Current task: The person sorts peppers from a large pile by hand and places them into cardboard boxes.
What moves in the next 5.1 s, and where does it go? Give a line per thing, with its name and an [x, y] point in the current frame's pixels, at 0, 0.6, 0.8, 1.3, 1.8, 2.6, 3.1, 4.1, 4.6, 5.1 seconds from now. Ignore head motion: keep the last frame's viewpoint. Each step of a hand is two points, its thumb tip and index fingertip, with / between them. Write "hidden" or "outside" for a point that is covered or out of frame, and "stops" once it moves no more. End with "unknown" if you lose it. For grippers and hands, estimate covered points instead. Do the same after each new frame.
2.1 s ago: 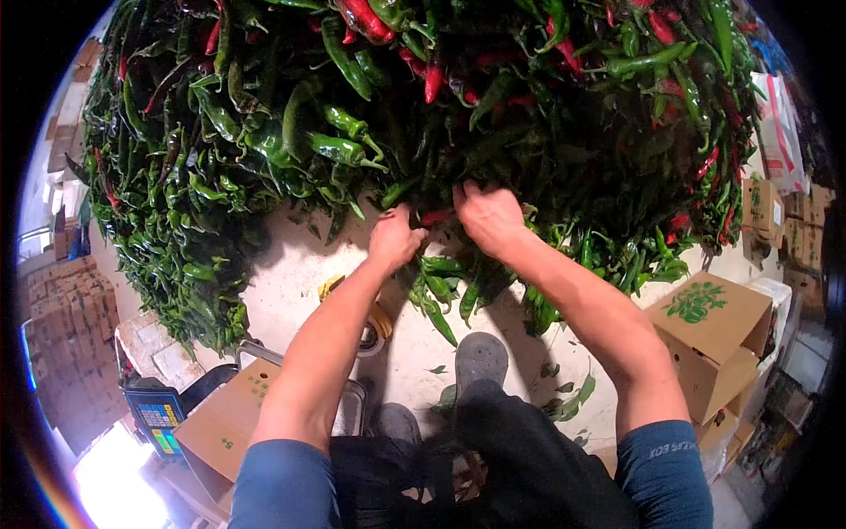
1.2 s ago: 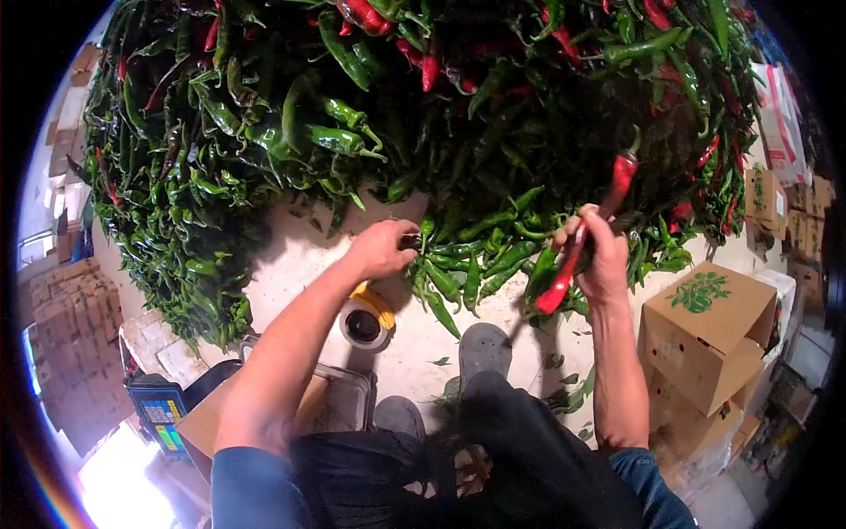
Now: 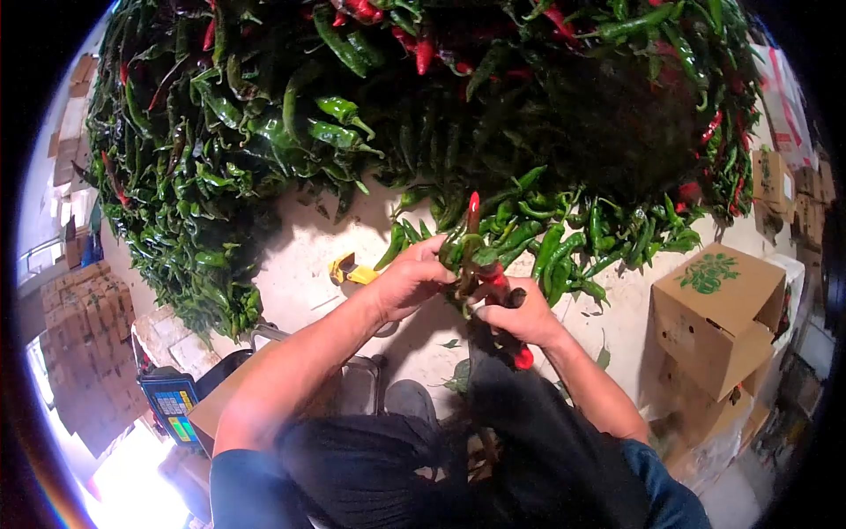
bunch of red and dark peppers: [494, 288] [526, 268] [553, 294] hidden hidden hidden hidden hidden hidden hidden
bunch of green peppers: hidden hidden hidden hidden [638, 335] [538, 237] [543, 237] [555, 274] [564, 296] [599, 444]
left hand: [458, 275]/[477, 251] [500, 313]/[503, 261] [508, 357]/[508, 322] [456, 452]/[467, 378] [463, 477]/[463, 424] [500, 234]/[470, 178] [526, 226]/[490, 175] [549, 283]/[513, 248] [557, 303]/[551, 259] [562, 478]/[564, 315]
right hand: [481, 311]/[472, 303] [500, 275]/[506, 262] [524, 316]/[531, 289] unknown

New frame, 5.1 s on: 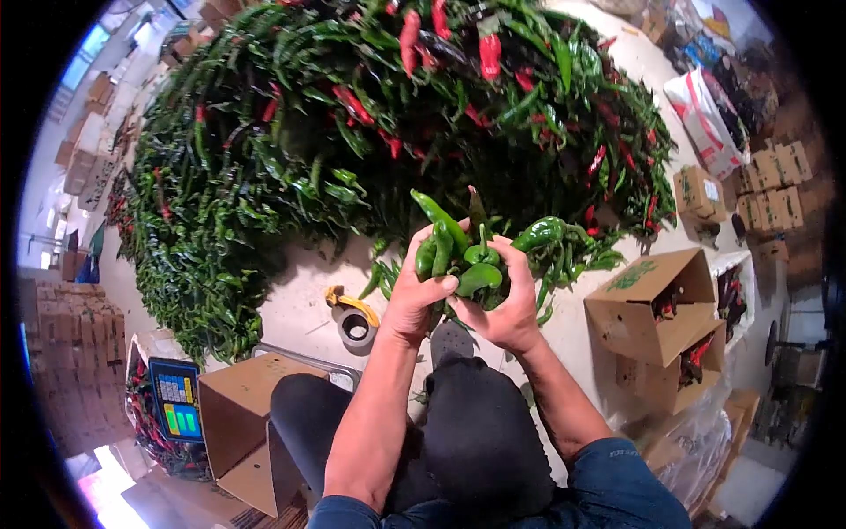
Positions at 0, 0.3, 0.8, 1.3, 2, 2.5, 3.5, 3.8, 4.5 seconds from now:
bunch of green peppers: [467, 261] [413, 321] [342, 402] [155, 471] hidden hidden hidden hidden hidden
dark green pepper: hidden hidden hidden hidden [209, 494] [233, 480] hidden hidden hidden
left hand: [456, 282]/[446, 226] [410, 365]/[378, 259] [365, 453]/[250, 406] [169, 475]/[140, 458] [209, 492]/[194, 492] [235, 491]/[201, 458] [392, 288]/[380, 280] [410, 271]/[367, 265] [386, 266]/[352, 255]
right hand: [455, 302]/[491, 244] [407, 358]/[441, 292] [380, 407]/[334, 310] [180, 487]/[152, 451] [222, 490]/[211, 458] [260, 500]/[247, 473] [487, 298]/[509, 286] [469, 283]/[493, 270] [466, 318]/[457, 301]

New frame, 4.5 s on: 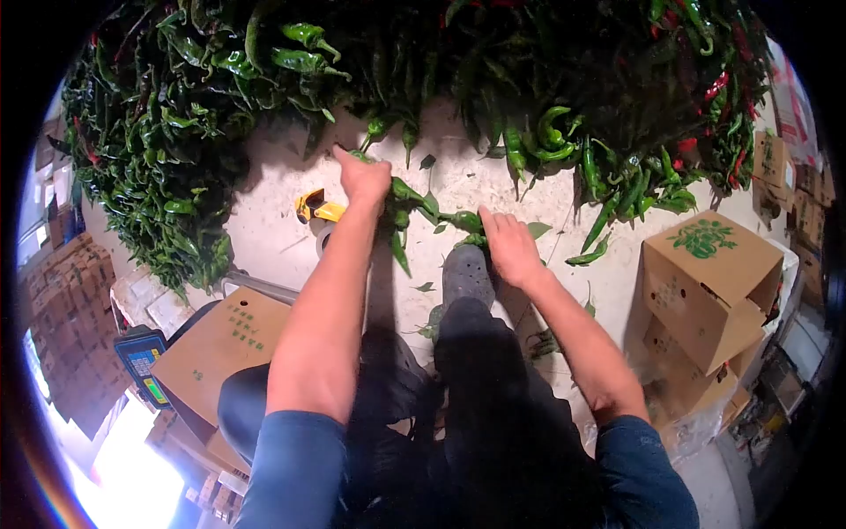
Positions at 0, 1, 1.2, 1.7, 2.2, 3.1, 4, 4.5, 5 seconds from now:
handful of green peppers: [394, 198] [399, 245] [401, 243] [380, 205] [371, 197] [171, 465] hidden hidden hidden
handful of green peppers: [472, 226] [539, 249] [617, 258] [604, 226] [606, 240] hidden hidden hidden hidden
left hand: [383, 163]/[334, 147] [415, 253]/[387, 240] [412, 251]/[394, 241] [374, 203]/[360, 202] [375, 181]/[364, 176] [169, 463]/[154, 459] [285, 524]/[256, 507] [551, 172]/[536, 136] [479, 174]/[491, 153]
right hand: [497, 247]/[486, 219] [534, 266]/[548, 252] [602, 267]/[615, 256] [591, 236]/[617, 231] [594, 251]/[605, 244] unknown

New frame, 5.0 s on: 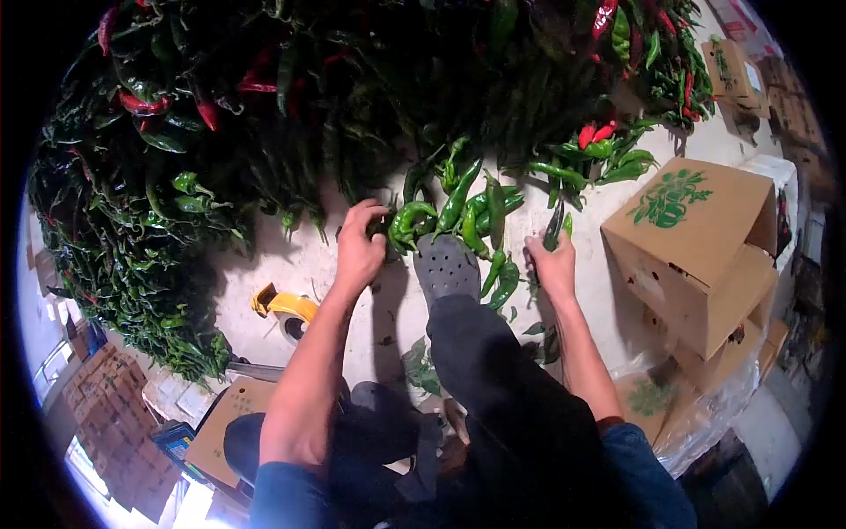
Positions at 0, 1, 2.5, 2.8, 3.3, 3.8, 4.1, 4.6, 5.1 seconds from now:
handful of red and dark peppers: [554, 227] [506, 229] [763, 242] hidden hidden hidden hidden hidden hidden
long green pepper: hidden hidden hidden hidden hidden [569, 233] [599, 210] hidden hidden
red-tipped dark pepper: hidden hidden hidden hidden hidden [484, 182] [484, 182] [564, 226] hidden
left hand: [377, 235]/[383, 211] [453, 257]/[440, 236] [428, 226]/[420, 207] [455, 214]/[450, 185] [509, 141]/[501, 93] [482, 246]/[490, 226] [460, 218]/[463, 205] [437, 250]/[432, 242] [425, 249]/[418, 229]
right hand: [528, 241]/[535, 238] [476, 250]/[477, 227] [733, 274]/[739, 260] [713, 266]/[744, 234] [534, 148]/[542, 143] [608, 199]/[586, 193] [574, 203]/[582, 195] [546, 206]/[548, 191] [505, 254]/[508, 241]

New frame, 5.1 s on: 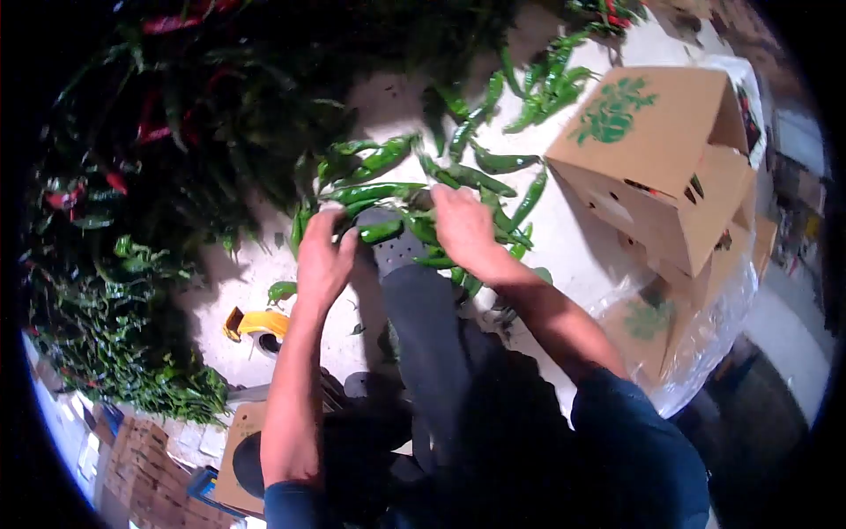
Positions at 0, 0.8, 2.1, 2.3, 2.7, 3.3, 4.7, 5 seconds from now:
dark green pepper: hidden hidden [584, 264] [564, 249] [687, 294] hidden hidden hidden
large bunch of green peppers: [370, 194] [370, 194] [414, 158] [373, 158] [341, 160] [321, 175] [477, 215] [272, 198]
left hand: [353, 232]/[342, 214] [392, 275]/[393, 252] [448, 190]/[434, 127] [416, 180]/[389, 128] [381, 175]/[361, 157] [370, 176]/[364, 161] [479, 205]/[475, 182] [255, 370]/[248, 219]
right hand: [443, 212]/[441, 198] [645, 287]/[675, 259] [570, 260]/[570, 266] [549, 249]/[561, 256] [663, 278]/[693, 266] [496, 225]/[509, 206] [497, 227]/[483, 160] [347, 330]/[210, 142]

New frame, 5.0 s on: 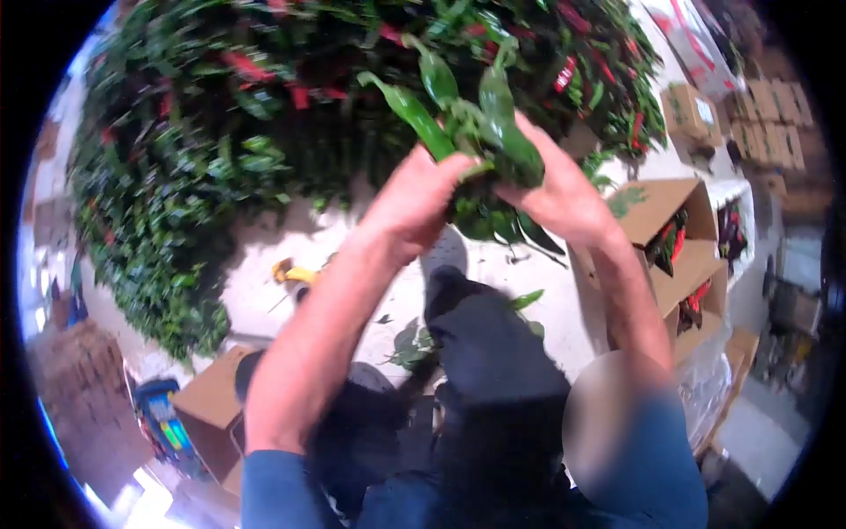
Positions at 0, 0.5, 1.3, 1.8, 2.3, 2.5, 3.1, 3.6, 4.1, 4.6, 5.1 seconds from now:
large bunch of green peppers: [476, 145] [127, 512] [237, 487] [247, 487] [244, 486] [248, 481] [243, 446] hidden hidden hidden hidden
green leaf: hidden hidden hidden hidden [277, 527] outside [264, 514] hidden hidden hidden hidden
small curved green pepper: [342, 260] [342, 260] [342, 260] [342, 260] [342, 260] [342, 260] [342, 260] [342, 260] [342, 260] [339, 260] [395, 245]
right hand: [497, 189]/[495, 113] [132, 503]/[97, 479] [228, 492]/[234, 479] [228, 479]/[215, 455] [273, 517]/[269, 518] [273, 522]/[267, 522] [254, 511]/[243, 511] [562, 287]/[564, 277] [436, 239]/[420, 219] [424, 227]/[420, 216] [469, 200]/[441, 180]

